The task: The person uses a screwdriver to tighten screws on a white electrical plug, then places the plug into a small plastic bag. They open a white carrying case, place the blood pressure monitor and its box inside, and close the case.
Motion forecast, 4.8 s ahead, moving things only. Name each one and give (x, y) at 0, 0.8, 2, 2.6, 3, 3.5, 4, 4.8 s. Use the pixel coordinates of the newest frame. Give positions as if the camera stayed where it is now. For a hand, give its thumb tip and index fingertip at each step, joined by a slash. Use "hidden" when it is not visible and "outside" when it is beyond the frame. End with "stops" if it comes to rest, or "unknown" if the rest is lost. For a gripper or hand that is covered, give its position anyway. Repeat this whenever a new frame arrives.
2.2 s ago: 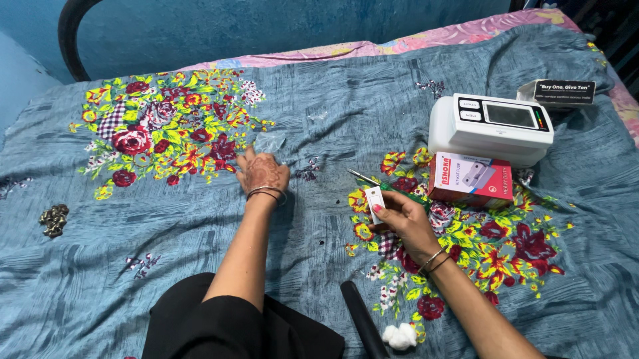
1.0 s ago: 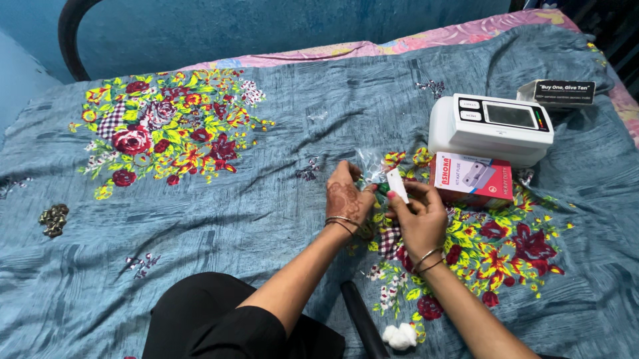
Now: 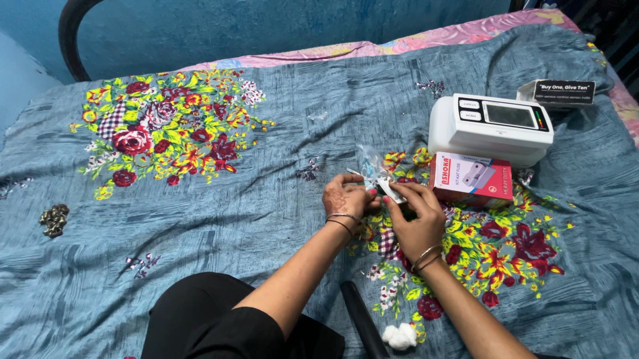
small white electrical plug: (390, 191) (383, 186) (383, 184) (377, 190) (375, 190) (377, 194) (380, 199) (393, 212)
small clear plastic bag: (372, 168) (373, 170) (382, 184) (375, 190) (373, 190) (387, 205) (381, 194) (395, 205)
left hand: (371, 191)/(363, 181) (358, 188)/(359, 179) (384, 209)/(392, 195) (374, 215)/(378, 212) (353, 195)/(359, 183) (373, 211)/(381, 200) (386, 181)/(381, 176) (394, 193)/(407, 181)
right hand: (388, 200)/(393, 184) (394, 202)/(393, 187) (399, 197)/(400, 187) (391, 200)/(392, 182) (391, 198)/(390, 192) (390, 198)/(391, 187) (403, 183)/(398, 179) (413, 185)/(409, 180)

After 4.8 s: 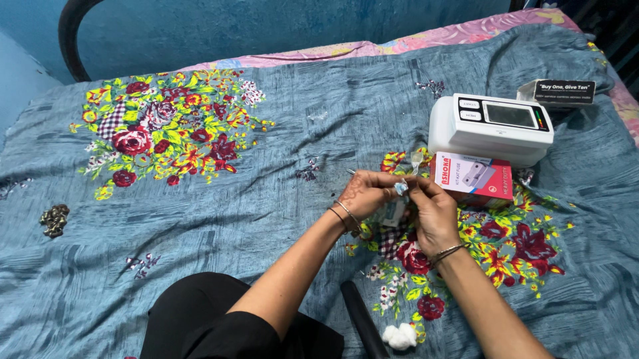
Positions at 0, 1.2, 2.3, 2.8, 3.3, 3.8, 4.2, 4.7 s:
small white electrical plug: (393, 211) (383, 224) (389, 208) (381, 207) (374, 207) (374, 205) (373, 208) (387, 213)
small clear plastic bag: (395, 204) (383, 218) (390, 206) (390, 199) (374, 203) (374, 203) (373, 206) (386, 209)
left hand: (394, 193)/(408, 181) (385, 196)/(386, 191) (391, 196)/(401, 187) (377, 198)/(385, 185) (382, 174)/(373, 191) (368, 171)/(359, 175) (366, 172)/(356, 174) (392, 183)/(389, 180)
right hand: (413, 185)/(409, 180) (397, 198)/(393, 189) (404, 192)/(403, 188) (396, 198)/(407, 174) (391, 196)/(402, 178) (389, 202)/(396, 197) (388, 209)/(394, 203) (399, 195)/(401, 187)

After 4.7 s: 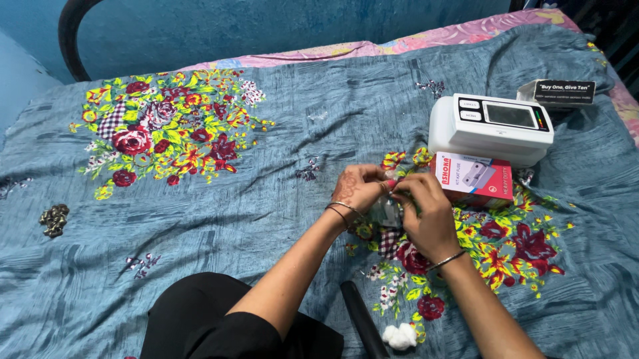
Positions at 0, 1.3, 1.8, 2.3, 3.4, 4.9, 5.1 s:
small white electrical plug: (387, 212) (383, 221) (388, 232) (389, 223) (387, 214) hidden (392, 215)
small clear plastic bag: (386, 208) (383, 218) (388, 228) (389, 220) (386, 209) (391, 215) (392, 214)
left hand: (392, 183)/(390, 180) (388, 204)/(384, 197) (380, 200)/(385, 195) (402, 203)/(402, 187) (386, 191)/(388, 176) (387, 196)/(380, 192) (389, 195)/(386, 205)
right hand: (399, 195)/(401, 187) (397, 199)/(398, 196) (390, 202)/(396, 198) (398, 200)/(401, 197) (396, 194)/(412, 179) (396, 196)/(409, 192) (400, 194)/(410, 192)

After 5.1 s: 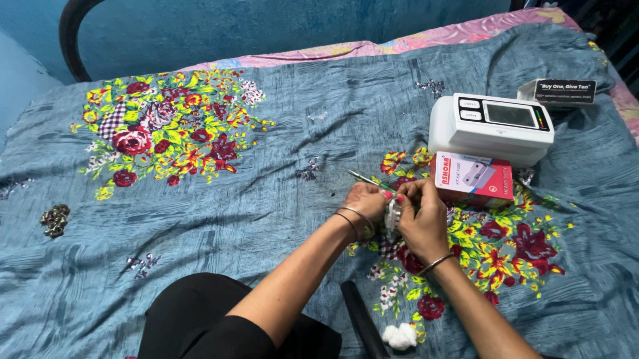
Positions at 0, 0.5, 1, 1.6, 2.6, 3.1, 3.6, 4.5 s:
small white electrical plug: (392, 215) (387, 209) (386, 195) hidden (471, 164) stops
small clear plastic bag: (392, 214) (387, 206) (385, 192) (396, 186) (470, 163) stops
white blood pressure monitor: (501, 124) (501, 124) (501, 124) (501, 124) (501, 124) (501, 124) (478, 121) (366, 120)
left hand: (390, 196)/(387, 205) (385, 184)/(387, 188) (374, 171)/(371, 171) (399, 199)/(398, 178) (388, 167)/(384, 147) (435, 155)/(417, 138) (457, 114)/(438, 126) (451, 135)/(426, 143)
right hand: (400, 194)/(411, 192) (396, 190)/(396, 188) (400, 191)/(402, 190) (406, 185)/(407, 183) (472, 175)/(484, 161) (544, 137)/(558, 141) (507, 117)/(513, 123) (544, 132)/(540, 145)

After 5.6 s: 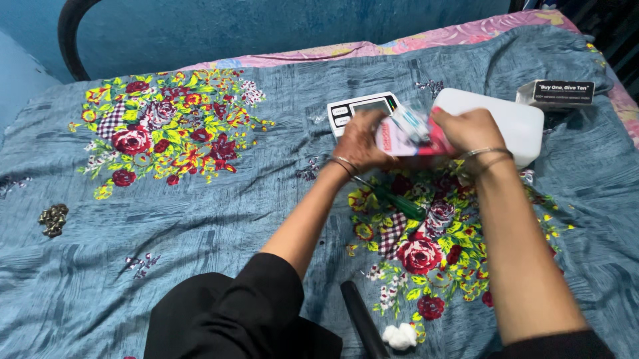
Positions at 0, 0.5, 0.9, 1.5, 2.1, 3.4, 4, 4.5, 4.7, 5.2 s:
small white electrical plug: (410, 125) (355, 85) stops
small clear plastic bag: (410, 124) (355, 84) (359, 85) (359, 85) (359, 85) (359, 85) (359, 85) (351, 80) (361, 88) (413, 121)
red and white cardboard box: (414, 139) (364, 102) stops
white plastic carrying case: (499, 125) (499, 125) (485, 128) (465, 130) (463, 147) (462, 150) (471, 135) (473, 126) stops
left hand: (398, 158)/(389, 112) (360, 121)/(336, 92) (402, 113)/(359, 69) (434, 170)/(408, 115) (442, 173)/(411, 113) (432, 175)/(405, 117) (435, 178)/(413, 117) (432, 172)/(415, 138) (432, 166)/(415, 139) (433, 179)/(426, 129)
right hand: (433, 111)/(437, 129) (465, 98)/(464, 100) (495, 130)/(529, 109) (458, 171)/(467, 102) (457, 172)/(458, 112) (458, 166)/(461, 117) (519, 69)/(513, 52) (355, 104)/(341, 86) (365, 101)/(360, 96) (461, 147)/(465, 138)

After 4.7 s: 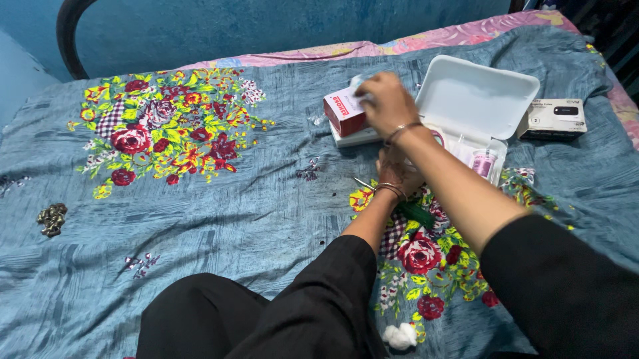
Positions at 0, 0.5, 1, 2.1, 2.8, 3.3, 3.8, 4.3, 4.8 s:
small clear plastic bag: (359, 88) (412, 121) (460, 151) hidden hidden hidden hidden hidden hidden
white plastic carrying case: (467, 132) (469, 129) (467, 136) (468, 154) (471, 153) (480, 148) (480, 146) (473, 163) (468, 162)
left hand: (431, 166)/(414, 140) (432, 180)/(425, 129) (442, 180)/(420, 124) (428, 187)/(433, 137) (443, 163)/(448, 126) (438, 166)/(438, 125) (431, 149)/(443, 128) (450, 187)/(416, 119) (439, 184)/(412, 129)
right hand: (364, 101)/(359, 96) (460, 147)/(464, 138) (487, 89)/(508, 61) (467, 201)/(466, 147) (488, 184)/(489, 137) (515, 172)/(522, 128) (517, 151)/(517, 138) (490, 176)/(521, 133) (484, 190)/(496, 151)

